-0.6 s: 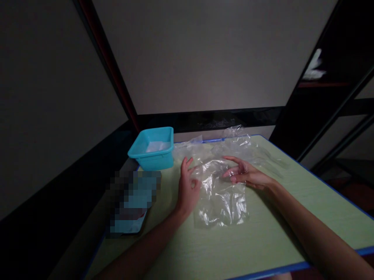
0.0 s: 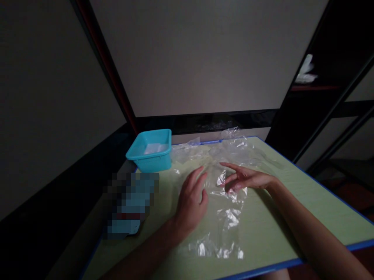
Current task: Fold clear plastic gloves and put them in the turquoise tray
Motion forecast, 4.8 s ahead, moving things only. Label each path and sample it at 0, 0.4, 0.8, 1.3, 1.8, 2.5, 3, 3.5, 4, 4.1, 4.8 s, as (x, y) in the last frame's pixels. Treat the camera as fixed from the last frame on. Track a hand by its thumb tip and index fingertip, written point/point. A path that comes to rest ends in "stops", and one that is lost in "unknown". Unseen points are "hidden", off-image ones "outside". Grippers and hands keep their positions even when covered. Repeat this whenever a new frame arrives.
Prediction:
clear plastic glove: (217, 208) (218, 214) (225, 223) (221, 226) (219, 222) (215, 221) (219, 217) (216, 215) (213, 218) (213, 218) (207, 218)
left hand: (202, 190)/(208, 172) (232, 249)/(238, 214) (223, 232)/(214, 200) (209, 247)/(211, 205) (195, 249)/(202, 209) (211, 210)/(206, 186) (215, 212)/(207, 189) (217, 229)/(212, 204) (187, 245)/(190, 216) (188, 249)/(194, 223) (186, 244)/(193, 222)
right hand: (238, 188)/(221, 164) (229, 163)/(228, 156) (215, 186)/(203, 186) (211, 195)/(204, 176) (219, 176)/(214, 167) (209, 196)/(203, 178) (228, 195)/(222, 178) (225, 224)/(216, 200) outside/(230, 242) outside/(237, 258) (228, 204)/(224, 204)

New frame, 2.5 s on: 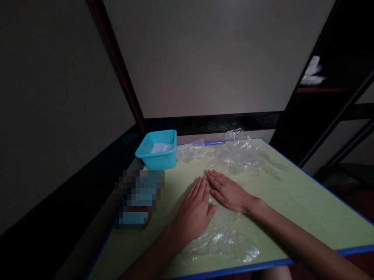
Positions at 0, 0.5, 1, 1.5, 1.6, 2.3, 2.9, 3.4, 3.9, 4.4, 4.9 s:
clear plastic glove: (216, 218) (220, 215) (217, 212) (214, 214) (214, 214) (209, 215) (212, 207) (212, 207) (211, 211) (214, 213) (212, 216)
left hand: (212, 208)/(208, 184) (217, 210)/(209, 188) (218, 225)/(213, 201) (189, 238)/(193, 211) (190, 241)/(196, 218) (188, 237)/(195, 217) outside/(225, 232) outside/(224, 236) outside/(200, 241) (195, 258)/(201, 218) (201, 207)/(202, 184)
right hand: (211, 194)/(205, 177) (229, 194)/(224, 178) (225, 221)/(217, 198) outside/(230, 237) outside/(235, 252) (229, 203)/(225, 202) (224, 259)/(213, 218) (229, 256)/(214, 220) (238, 237)/(225, 207) (219, 174)/(217, 173) (231, 194)/(221, 191)

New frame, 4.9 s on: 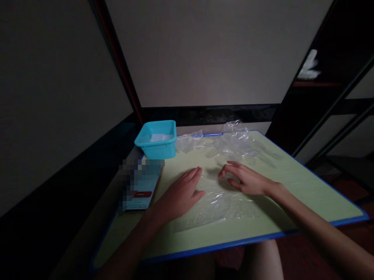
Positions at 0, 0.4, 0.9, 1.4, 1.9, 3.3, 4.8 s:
clear plastic glove: (213, 199) (214, 197) (214, 198) (217, 198) (217, 200) (219, 209) (217, 208)
left hand: (203, 192)/(202, 171) (210, 190)/(214, 175) (208, 191)/(214, 177) (207, 191)/(214, 177) (200, 193)/(211, 186) (207, 227)/(220, 212) (206, 226)/(219, 212)
right hand: (230, 179)/(221, 176) (222, 207)/(213, 177) (226, 212)/(217, 181) (243, 216)/(233, 185) (244, 190)/(234, 171) (228, 182)/(216, 179) (228, 208)/(214, 188)

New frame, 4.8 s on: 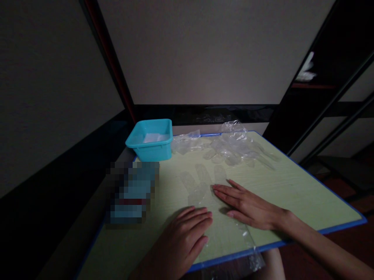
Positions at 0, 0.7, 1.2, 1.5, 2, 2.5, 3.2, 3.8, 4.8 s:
clear plastic glove: (217, 215) (217, 215) (217, 215) (218, 215) (219, 217) (218, 217) (218, 216) (218, 216) (212, 189)
left hand: (206, 237)/(220, 220) (206, 237)/(221, 221) (205, 236)/(219, 219) (199, 231)/(211, 210) (190, 218)/(199, 207) (190, 218)/(200, 208) (188, 216)/(197, 208) (187, 216)/(197, 208) (196, 198)/(197, 204)
right hand: (229, 215)/(213, 193) (223, 215)/(208, 196) (224, 217)/(209, 196) (236, 203)/(221, 192) (258, 222)/(240, 216) (254, 218)/(237, 215) (251, 220)/(237, 217) (245, 211)/(233, 209) (231, 188)/(230, 184)

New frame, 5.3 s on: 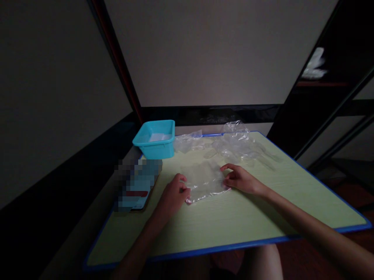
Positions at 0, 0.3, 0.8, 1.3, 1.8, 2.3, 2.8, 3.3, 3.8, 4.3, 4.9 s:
left hand: (188, 190)/(187, 185) (188, 190)/(186, 176) (186, 192)/(181, 177) (186, 192)/(182, 179) (185, 192)/(182, 179) (185, 193)/(183, 180) (186, 193)/(183, 180) (186, 193)/(183, 180) (186, 193)/(183, 180) (187, 193)/(183, 180) (184, 193)/(180, 180)
right hand: (224, 183)/(221, 172) (221, 181)/(218, 168) (222, 183)/(215, 165) (216, 176)/(211, 164) (215, 179)/(207, 166) (213, 181)/(207, 162) (217, 183)/(215, 161) (218, 181)/(217, 164) (228, 168)/(223, 161) (224, 174)/(216, 164) (222, 180)/(220, 167)

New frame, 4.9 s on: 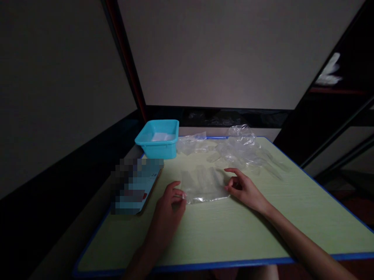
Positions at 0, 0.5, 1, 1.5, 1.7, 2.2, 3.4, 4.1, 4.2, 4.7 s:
left hand: (185, 198)/(181, 184) (182, 202)/(176, 182) (182, 201)/(175, 180) (183, 201)/(175, 180) (182, 202)/(176, 180) (178, 204)/(179, 183) (177, 204)/(181, 183) (207, 218)/(213, 194) (210, 218)/(213, 194) (181, 185)/(180, 174)
right hand: (225, 187)/(224, 172) (228, 192)/(226, 171) (232, 198)/(228, 171) (234, 202)/(223, 175) (234, 203)/(222, 178) (236, 205)/(222, 180) (236, 205)/(221, 180) (215, 225)/(207, 197) (215, 226)/(207, 198) (220, 224)/(213, 196)

